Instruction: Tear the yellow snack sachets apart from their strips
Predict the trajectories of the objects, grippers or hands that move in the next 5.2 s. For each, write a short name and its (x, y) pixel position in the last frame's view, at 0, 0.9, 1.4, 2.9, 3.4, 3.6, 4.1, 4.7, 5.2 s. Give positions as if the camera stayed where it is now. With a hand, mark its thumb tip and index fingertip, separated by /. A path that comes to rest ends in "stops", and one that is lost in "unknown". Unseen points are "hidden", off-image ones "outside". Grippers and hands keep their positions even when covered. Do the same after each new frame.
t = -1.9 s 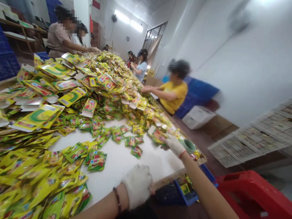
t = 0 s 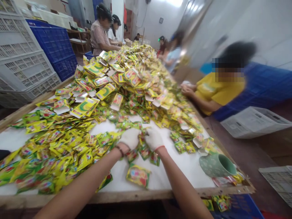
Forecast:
small yellow snack carton: (138, 176) (138, 176) (138, 176) (138, 176) (138, 171) (138, 169) (137, 164) (136, 171) (136, 168)
bunch of yellow-green snack sachets: (144, 135) (146, 145) (143, 145) (161, 154) (162, 164) (164, 168) (155, 167) (147, 175) (151, 168)
left hand: (138, 137)/(138, 138) (135, 137)/(131, 137) (141, 144)/(138, 142) (146, 175)/(142, 166) unknown
right hand: (146, 137)/(148, 136) (146, 142)/(146, 139) (144, 145)/(144, 147) (159, 154)/(160, 150) (158, 166)/(161, 170) (163, 168)/(161, 168) (156, 164)/(153, 159) (147, 175)/(144, 171) (152, 167)/(150, 159)

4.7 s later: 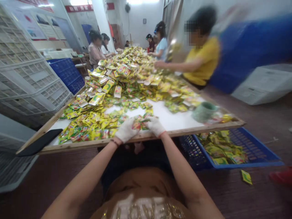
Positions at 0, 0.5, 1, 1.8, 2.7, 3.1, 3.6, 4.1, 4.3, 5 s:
bunch of yellow-green snack sachets: (144, 123) (146, 119) (143, 120) (141, 115) (139, 114) (139, 116) hidden hidden hidden hidden
left hand: (138, 128)/(137, 123) (137, 128)/(137, 120) (137, 127)/(135, 120) (136, 123)/(134, 120) (133, 122)/(133, 115) (134, 123)/(134, 114) (132, 123)/(131, 119) (132, 117)/(132, 116) (132, 117)/(132, 120) (132, 115)/(133, 121)
right hand: (143, 123)/(142, 122) (146, 117)/(145, 115) (144, 119)/(141, 119) (142, 114)/(139, 113) (139, 112)/(139, 110) (139, 114)/(137, 114) (139, 115)/(138, 115) (136, 117)/(137, 115) (137, 116)/(138, 120) (140, 120)/(137, 120)

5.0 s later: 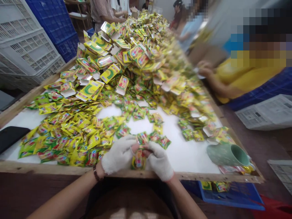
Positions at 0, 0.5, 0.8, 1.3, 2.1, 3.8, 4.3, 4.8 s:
small yellow snack carton: (139, 159) (195, 153) stops
small yellow snack carton: hidden hidden hidden hidden (82, 84) (134, 134) (136, 135) (137, 149)
bunch of yellow-green snack sachets: (157, 130) (157, 130) (158, 128) (140, 133) (137, 136) (142, 132) (140, 132) hidden
left hand: (138, 144)/(138, 151) (145, 134)/(144, 134) (140, 131)/(137, 125) (138, 127)/(135, 129) (100, 92)/(97, 88) (134, 136)/(134, 129) (136, 136)/(136, 128) (136, 144)/(135, 136)
right hand: (147, 150)/(143, 148) (171, 131)/(170, 133) (159, 128)/(160, 127) (142, 131)/(143, 133) (140, 131)/(137, 129) (144, 131)/(145, 130) (139, 137)/(135, 137) (145, 140)/(142, 134)

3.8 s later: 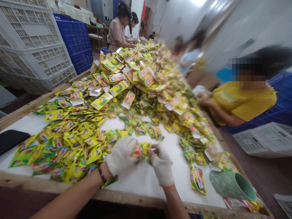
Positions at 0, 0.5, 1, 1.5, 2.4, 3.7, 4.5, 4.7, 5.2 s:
small yellow snack carton: (137, 151) (139, 152) (139, 168) (135, 177) (131, 179) (186, 176) stops
left hand: (136, 153)/(137, 145) (139, 154)/(139, 145) (138, 162)/(137, 153) unknown
right hand: (148, 149)/(148, 147) (143, 155)/(138, 154) (148, 159)/(146, 152) (138, 169)/(135, 168) (138, 164)/(136, 167) (143, 154)/(142, 151) (140, 153)/(137, 153) (138, 150)/(136, 150) (138, 151)/(136, 144)

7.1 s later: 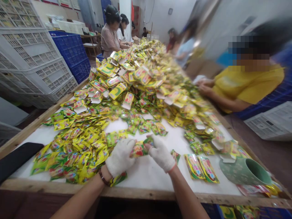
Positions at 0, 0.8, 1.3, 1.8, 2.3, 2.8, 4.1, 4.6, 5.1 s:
small yellow snack carton: (137, 150) (138, 149) (142, 167) (142, 174) (143, 176) (145, 175) (188, 166) stops
small yellow snack carton: (128, 100) (128, 100) (128, 100) (128, 100) (128, 100) (128, 100) (128, 100) (128, 100) (134, 104)
bunch of yellow-green snack sachets: hidden hidden hidden hidden hidden hidden (136, 148) (141, 140) (141, 136)
left hand: (132, 154)/(136, 143) (134, 154)/(138, 143) (140, 161)/(138, 152) (141, 161)/(140, 155) (142, 160)/(142, 163) (140, 156)/(139, 161) (137, 145)/(134, 146) (135, 113)/(133, 114) (132, 101)/(133, 100)
right hand: (147, 144)/(146, 141) (145, 152)/(140, 154) (150, 153)/(150, 152) (148, 161)/(146, 154) (148, 160)/(147, 163) (153, 163)/(150, 163) (138, 150)/(141, 143) (140, 137)/(140, 138) (140, 134)/(140, 134)

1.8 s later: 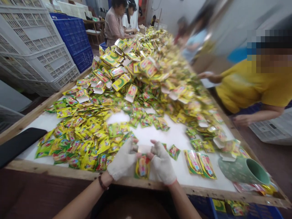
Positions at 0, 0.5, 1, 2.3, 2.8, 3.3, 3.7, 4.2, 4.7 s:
small yellow snack carton: (142, 165) (143, 167) (144, 166) (189, 161) stops
small yellow snack carton: (131, 92) (131, 92) (131, 92) (131, 92) (131, 92) (137, 97) (142, 99) (147, 112) (140, 126)
bunch of yellow-green snack sachets: hidden hidden hidden (137, 140) (143, 133) (142, 129) (139, 130) (151, 125) (155, 125)
left hand: (142, 153)/(140, 147) (143, 152)/(143, 155) (141, 148)/(140, 153) (139, 137)/(136, 138) (138, 105)/(135, 107) (135, 93)/(136, 93) (134, 102)/(144, 102) (142, 112)/(149, 110) (142, 122)/(145, 121)
right hand: (148, 153)/(147, 147) (148, 153)/(147, 155) (153, 156)/(150, 155) (139, 142)/(142, 135) (142, 130)/(141, 131) (142, 127)/(141, 127) (139, 127)/(138, 125) (153, 122)/(151, 120) (157, 123)/(155, 121)

